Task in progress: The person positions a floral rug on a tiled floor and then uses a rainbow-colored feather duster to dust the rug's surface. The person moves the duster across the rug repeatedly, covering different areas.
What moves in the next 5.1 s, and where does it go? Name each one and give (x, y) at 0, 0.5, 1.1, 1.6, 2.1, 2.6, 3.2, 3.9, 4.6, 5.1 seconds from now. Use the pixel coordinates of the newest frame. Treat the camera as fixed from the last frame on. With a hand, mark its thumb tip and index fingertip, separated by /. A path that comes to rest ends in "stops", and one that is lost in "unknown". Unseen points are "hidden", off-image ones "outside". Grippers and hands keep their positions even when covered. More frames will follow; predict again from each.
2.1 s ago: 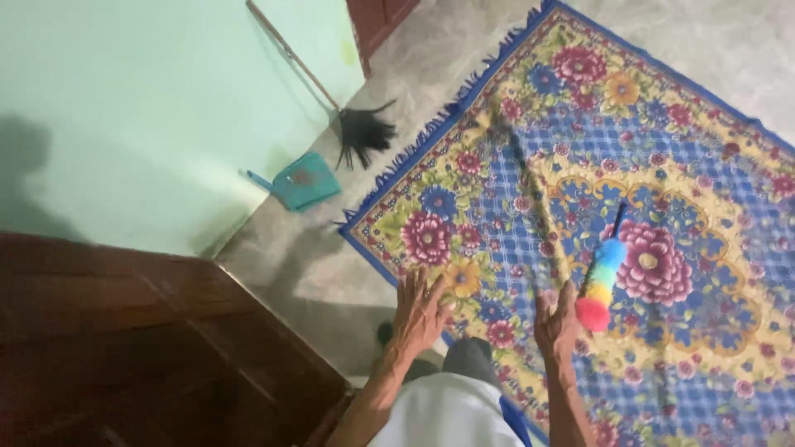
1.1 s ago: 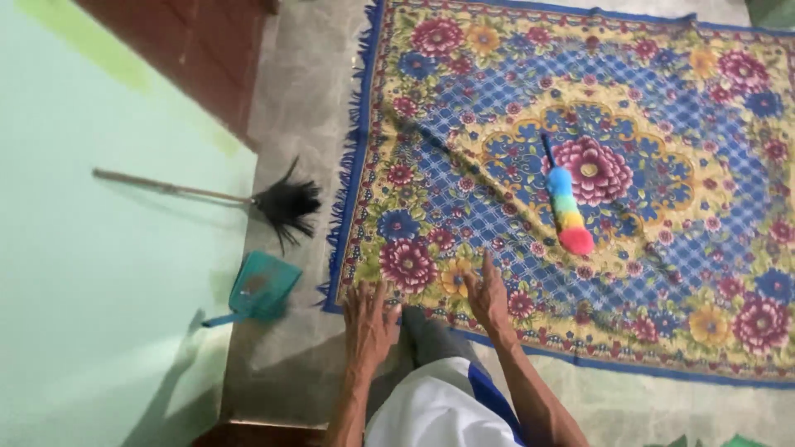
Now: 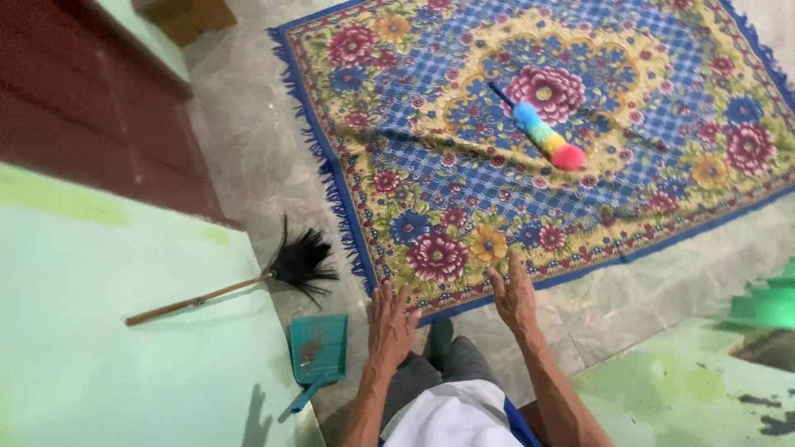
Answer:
blue and yellow floral rug: (544, 92) (544, 92) (544, 92) (544, 92) (544, 92) (424, 180) (421, 176) (432, 162) (517, 104) (517, 104)
left hand: (418, 313)/(404, 284) (405, 323)/(391, 295) (391, 328)/(385, 296) (380, 310)/(376, 282) (381, 276)/(377, 248) (391, 251)/(383, 221) (396, 262)/(385, 234) (413, 268)/(400, 243) (398, 278)/(396, 253) (393, 294)/(396, 263)
right hand: (491, 270)/(514, 248) (488, 287)/(510, 265) (456, 313)/(475, 290) (414, 293)/(428, 275) (404, 255)/(413, 237) (403, 231)/(408, 209) (409, 243)/(410, 222) (426, 241)/(424, 219) (436, 281)/(436, 259) (419, 294)/(429, 266)

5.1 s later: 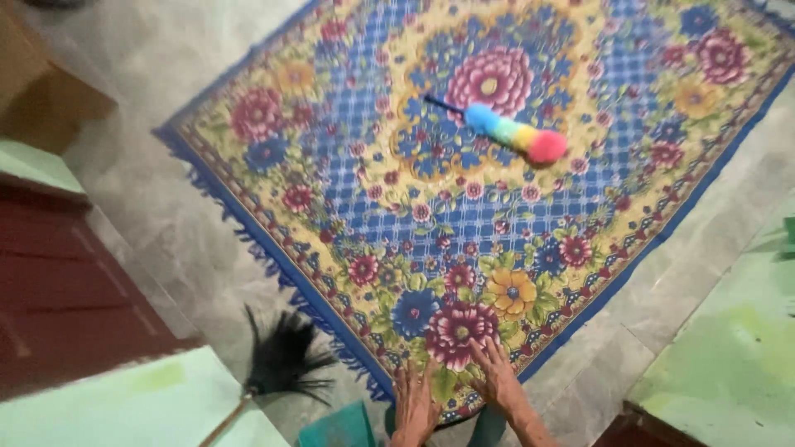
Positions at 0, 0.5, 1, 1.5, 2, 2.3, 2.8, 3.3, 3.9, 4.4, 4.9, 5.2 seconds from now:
left hand: (441, 401)/(428, 355) (416, 422)/(409, 368) (433, 403)/(422, 353) (460, 334)/(444, 290) (452, 269)/(438, 223) (418, 221)/(405, 177) (370, 167)/(360, 122) (375, 96)/(368, 55) (378, 58)/(374, 20) (359, 20)/outside (370, 5)/outside (386, 12)/outside
right hand: (473, 381)/(472, 338) (476, 396)/(486, 349) (507, 380)/(526, 340) (530, 318)/(551, 283) (517, 252)/(535, 227) (488, 206)/(511, 190) (434, 154)/(452, 150) (438, 86)/(454, 87) (443, 46)/(457, 54) (418, 34)/(436, 47) (437, 33)/(447, 50) (450, 47)/(454, 63)

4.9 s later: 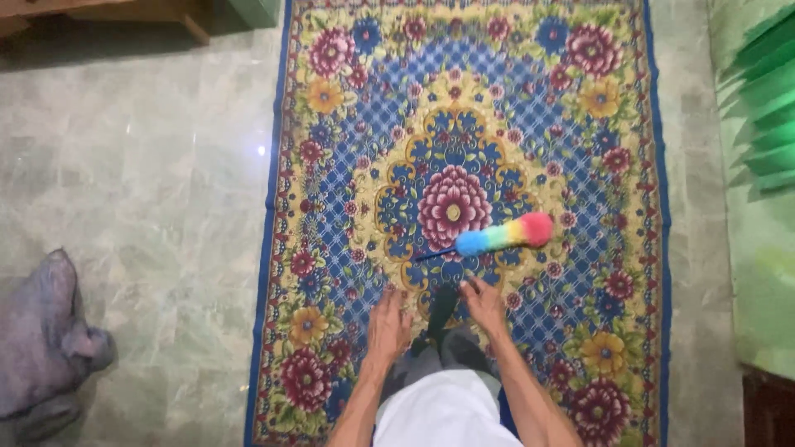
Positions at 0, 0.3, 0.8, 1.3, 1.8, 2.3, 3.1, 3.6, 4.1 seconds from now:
rainbow feather duster: (486, 238) (486, 238) (486, 238) (486, 238) (479, 212) (482, 213) (459, 188) (414, 161) (387, 118)
left hand: (409, 312)/(398, 287) (416, 296)/(402, 273) (416, 271)/(410, 259) (422, 252)/(416, 247) (423, 242)/(419, 235) (422, 241)/(420, 240) (437, 228)/(434, 233) (429, 212)/(425, 210) (397, 163)/(403, 161)
right hand: (464, 285)/(469, 277) (467, 270)/(471, 267) (452, 256)/(458, 256) (435, 243)/(439, 246) (432, 234)/(435, 238) (436, 237)/(442, 237) (449, 231)/(449, 230) (429, 214)/(434, 204) (406, 185)/(402, 199)

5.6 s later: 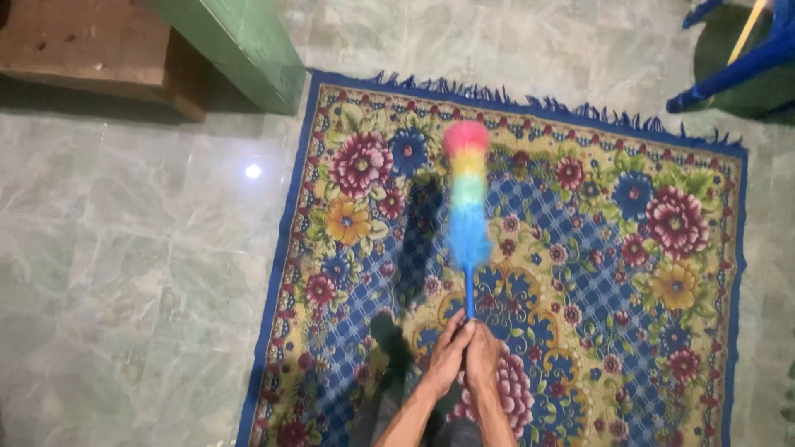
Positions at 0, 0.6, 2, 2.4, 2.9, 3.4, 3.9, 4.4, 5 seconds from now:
rainbow feather duster: (468, 232) (490, 160) (519, 114) (466, 136) (520, 125) (430, 125) (435, 148) (495, 139) (421, 136)
left hand: (469, 328)/(467, 315) (485, 251)/(483, 238) (493, 166)/(489, 169) (464, 162)/(460, 166) (467, 170)/(465, 175) (448, 169)/(438, 173) (436, 174)/(430, 177) (440, 178)/(436, 181) (419, 179)/(413, 178)
right hand: (478, 323)/(466, 328) (493, 255)/(479, 261) (509, 165)/(512, 164) (464, 186)/(460, 188) (502, 166)/(503, 162) (449, 182)/(448, 172) (441, 196)/(437, 199) (479, 185)/(475, 188) (427, 194)/(426, 190)

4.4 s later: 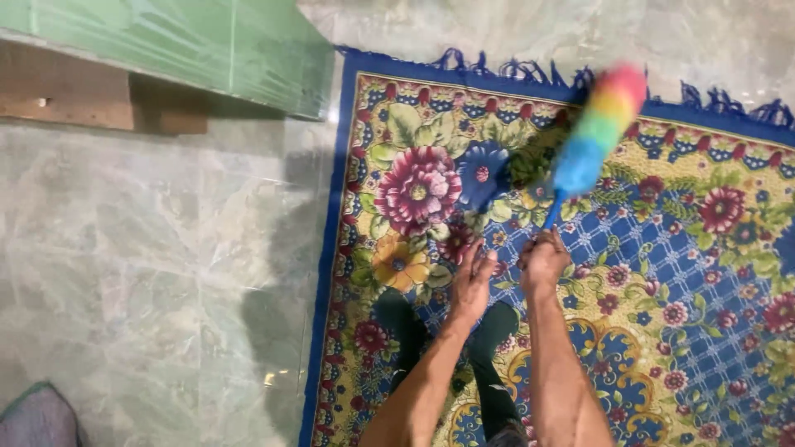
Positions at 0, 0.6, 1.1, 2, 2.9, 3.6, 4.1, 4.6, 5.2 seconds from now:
rainbow feather duster: (581, 158) (455, 136) (390, 152) (427, 156) hidden hidden (481, 214) (578, 219) (585, 192)
left hand: (492, 253)/(479, 236) (455, 248)/(442, 230) (435, 243)/(429, 234) (475, 277)/(460, 268) unknown
right hand: (542, 229)/(535, 234) (459, 235)/(457, 227) (428, 216)/(428, 208) (459, 251)/(458, 241) unknown

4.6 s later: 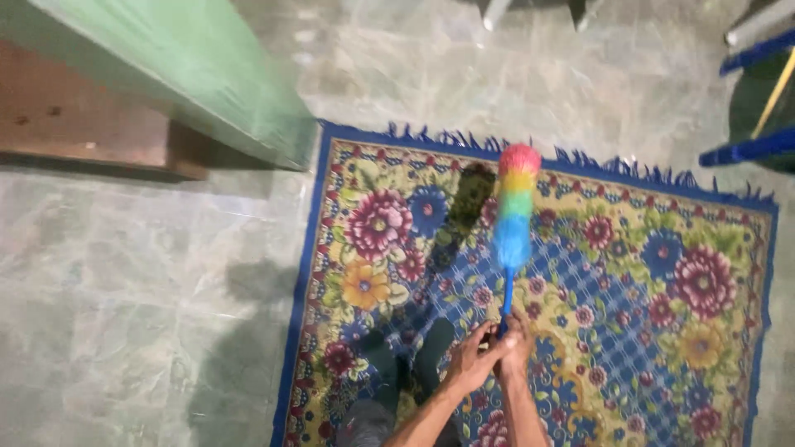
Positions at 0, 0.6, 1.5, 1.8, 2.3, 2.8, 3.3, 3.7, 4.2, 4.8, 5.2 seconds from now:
rainbow feather duster: (512, 238) (518, 224) (515, 209) (445, 199) (491, 224) (512, 218) (408, 246) (496, 247) (474, 222) (385, 241) (435, 230)
left hand: (512, 342)/(494, 329) (506, 313)/(495, 301) (477, 297)/(463, 286) (466, 281)/(454, 274) (475, 293)/(464, 283) (483, 306)/(464, 294) (456, 313)/(445, 302) (475, 317)/(457, 307) (461, 312)/(445, 307) (411, 310)/(404, 301) (395, 320)/(390, 307)
right hand: (510, 319)/(508, 311) (513, 289)/(517, 276) (503, 261)/(498, 256) (464, 261)/(464, 251) (489, 281)/(481, 284) (498, 288)/(500, 277) (445, 314)/(441, 298) (486, 305)/(481, 302) (483, 295)/(476, 297) (416, 299)/(415, 283) (431, 279)/(430, 272)

